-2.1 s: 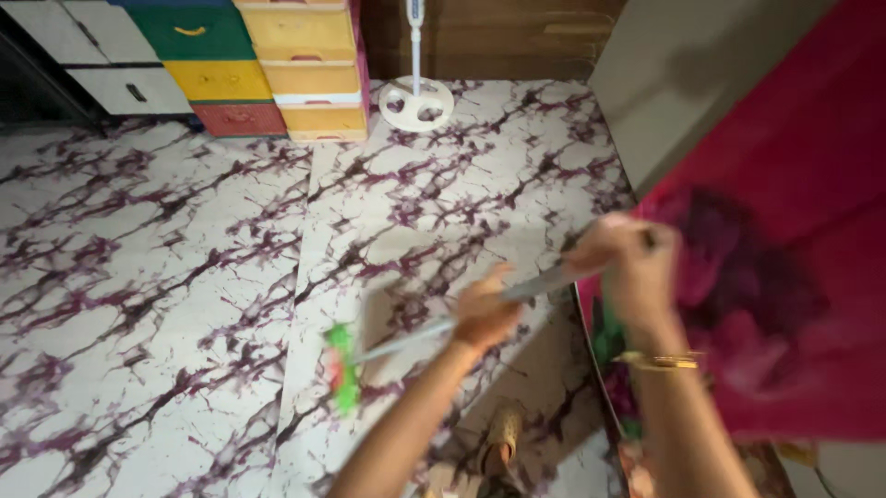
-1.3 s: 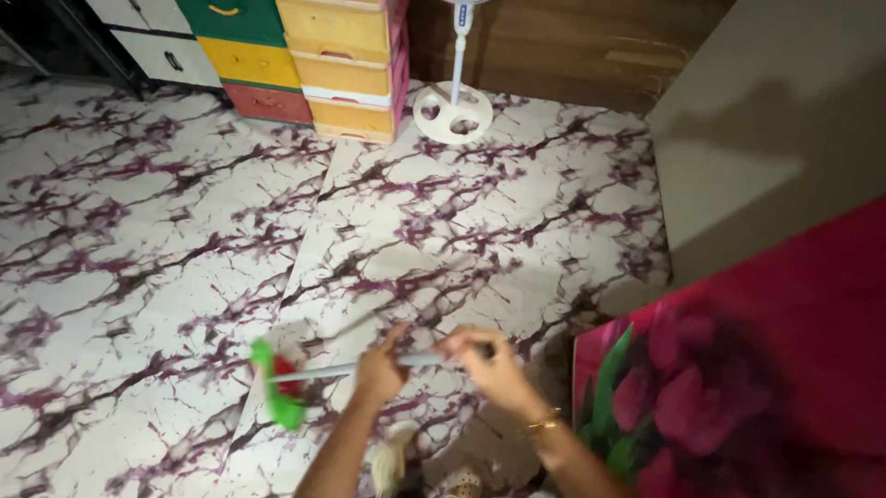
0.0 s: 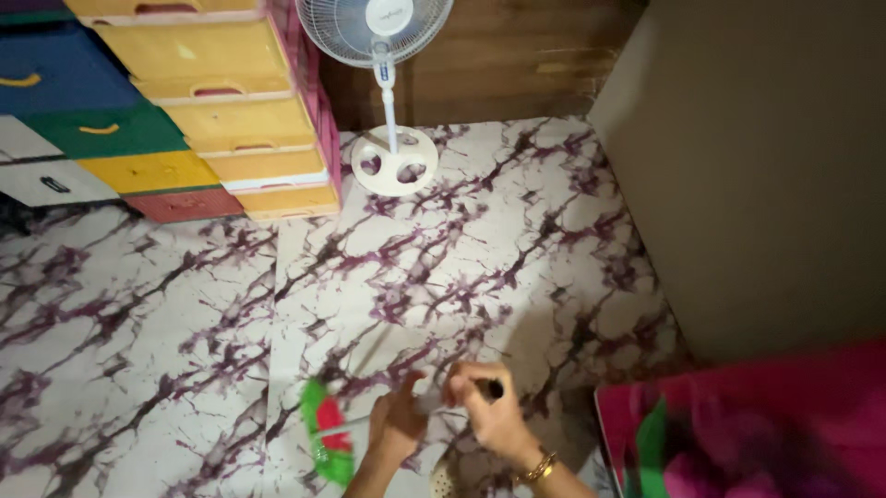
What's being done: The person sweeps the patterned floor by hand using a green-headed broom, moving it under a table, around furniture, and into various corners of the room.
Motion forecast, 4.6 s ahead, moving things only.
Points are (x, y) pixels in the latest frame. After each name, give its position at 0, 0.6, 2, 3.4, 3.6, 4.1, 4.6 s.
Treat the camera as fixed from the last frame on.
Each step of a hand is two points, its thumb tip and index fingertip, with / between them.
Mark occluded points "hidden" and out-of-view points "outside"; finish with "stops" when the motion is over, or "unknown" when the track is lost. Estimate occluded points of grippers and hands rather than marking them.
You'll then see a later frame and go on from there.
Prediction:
green-headed broom with grey handle: (360, 423) (550, 292) (603, 157) (720, 111) (711, 129) (561, 154) (664, 100)
left hand: (426, 409)/(420, 370) (643, 291)/(631, 263) (670, 181)/(675, 161) (753, 141)/(757, 131) (743, 162)/(749, 154) (601, 178)/(608, 170) (719, 126)/(725, 114)
right hand: (456, 378)/(457, 403) (761, 186)/(743, 218) (762, 72)/(744, 100) (803, 35)/(796, 55) (721, 87)/(725, 97) (672, 141)/(672, 145) outside/(791, 28)

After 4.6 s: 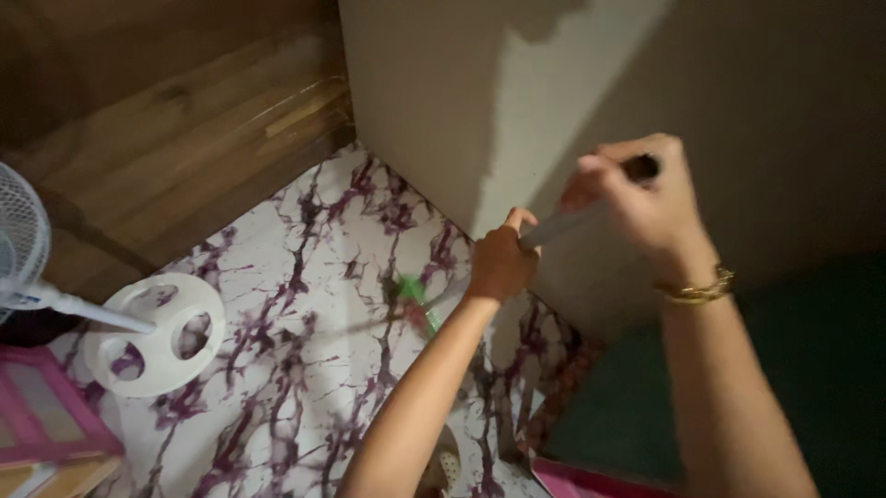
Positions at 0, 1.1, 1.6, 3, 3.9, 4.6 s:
green-headed broom with grey handle: (462, 286) (298, 387) (411, 188) (393, 113) (231, 308) (260, 91)
left hand: (534, 248)/(531, 225) (384, 332)/(366, 309) (463, 205)/(465, 179) (444, 138)/(445, 112) (290, 245)/(273, 243) (339, 100)/(326, 88)
right hand: (586, 159)/(575, 193) (441, 241)/(430, 255) (408, 201)/(405, 198) (391, 77)/(392, 75) (319, 164)/(311, 179) (249, 43)/(256, 43)

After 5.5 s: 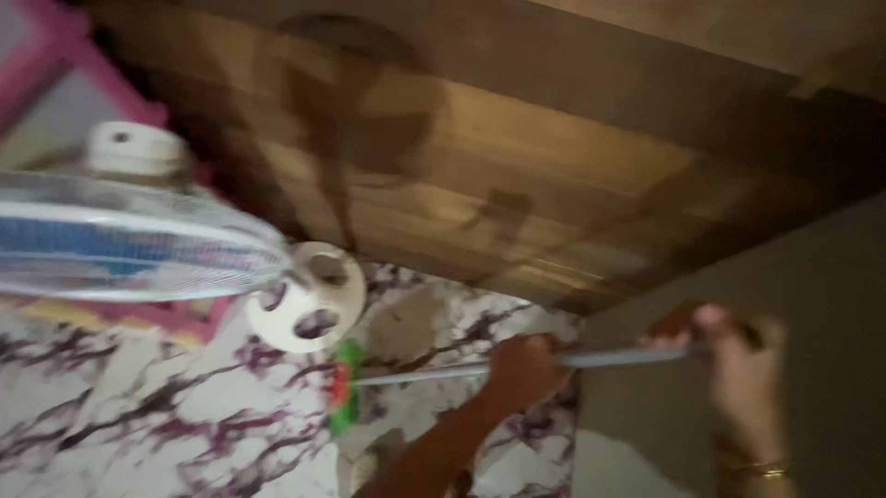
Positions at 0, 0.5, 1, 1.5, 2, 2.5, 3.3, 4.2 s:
green-headed broom with grey handle: (457, 371) (603, 343) (376, 423) outside outside outside outside outside
left hand: (555, 348)/(558, 326) (632, 333)/(640, 313) (456, 367)/(454, 344) (317, 483)/(257, 446) outside outside (76, 495)/(80, 440) outside
right hand: (704, 309)/(686, 337) (641, 310)/(644, 326) (512, 318)/(524, 352) (379, 482)/outside outside outside outside outside

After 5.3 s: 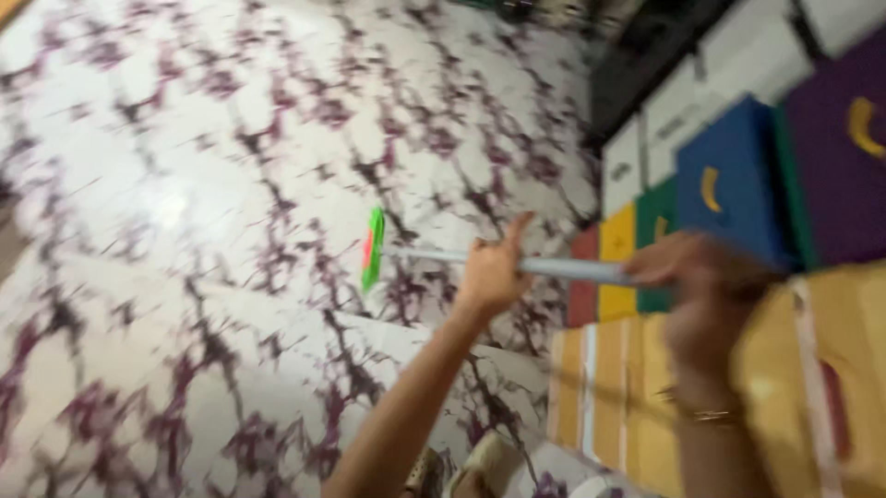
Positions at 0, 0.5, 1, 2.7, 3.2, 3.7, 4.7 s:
green-headed broom with grey handle: (454, 257) (427, 336) (364, 103) (541, 177) (545, 220) (439, 195) (580, 205)
left hand: (533, 270)/(528, 208) (445, 288)/(418, 270) (389, 82)/(366, 60) (623, 159)/(616, 135) (590, 275)/(611, 246) (480, 228)/(489, 214) (623, 239)/(614, 222)
right hand: (694, 247)/(665, 290) (453, 180)/(463, 199) (408, 16)/(424, 41) unknown

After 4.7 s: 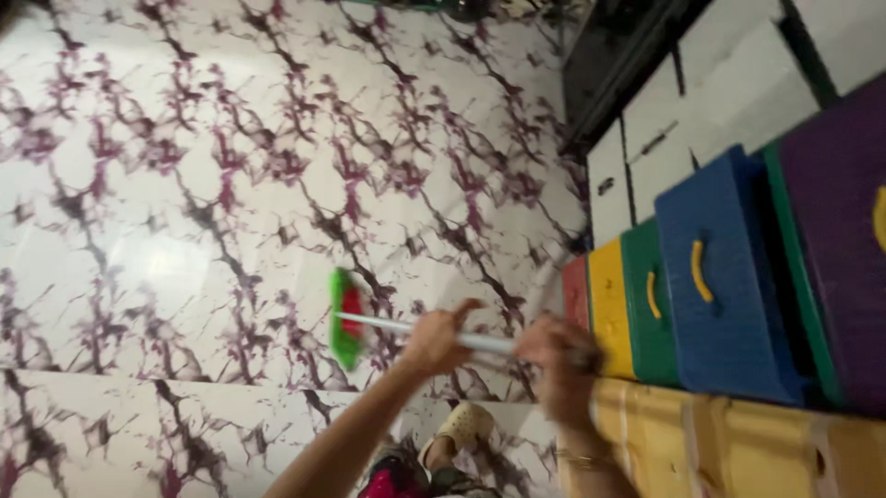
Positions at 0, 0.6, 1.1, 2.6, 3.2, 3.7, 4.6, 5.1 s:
green-headed broom with grey handle: (401, 326) (505, 245) (381, 170) (370, 150) (433, 126) (517, 112) (485, 86) (539, 101)
left hand: (482, 336)/(475, 309) (605, 247)/(591, 205) (458, 196)/(472, 171) (423, 173)/(433, 167) (503, 139)/(503, 120) (553, 146)/(556, 142) (551, 114)/(552, 92) (567, 133)/(569, 125)
right hand: (543, 331)/(532, 354) (645, 169)/(629, 196) (488, 96)/(484, 124) (465, 89)/(463, 113) (591, 40)/(576, 73) (533, 44)/(541, 64) outside (551, 42)/(564, 60)

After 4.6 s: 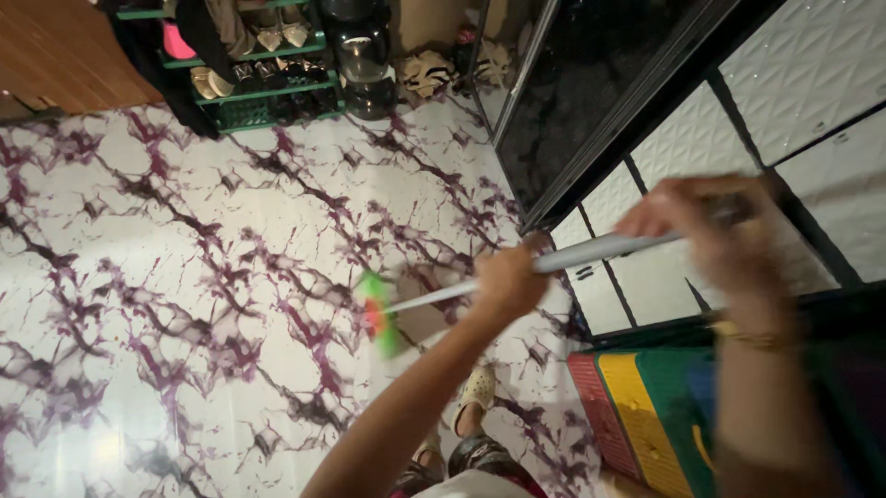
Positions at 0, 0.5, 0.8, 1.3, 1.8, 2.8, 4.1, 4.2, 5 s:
green-headed broom with grey handle: (464, 289) (533, 279) (351, 343) (494, 252) (545, 262) (507, 137) (427, 92) (441, 112) (293, 166)
left hand: (547, 274)/(543, 242) (568, 282)/(568, 268) (416, 327)/(419, 314) (574, 229)/(539, 200) (586, 273)/(581, 251) (560, 138)/(552, 118) (485, 94)/(476, 78) (476, 104)/(473, 92) (377, 167)/(353, 147)
right hand: (654, 196)/(641, 222) (543, 255)/(564, 273) (470, 294)/(471, 313) (685, 123)/(669, 164) (619, 218)/(634, 235) (539, 47)/(543, 66) outside (396, 28)/(407, 50) (422, 73)/(416, 95)

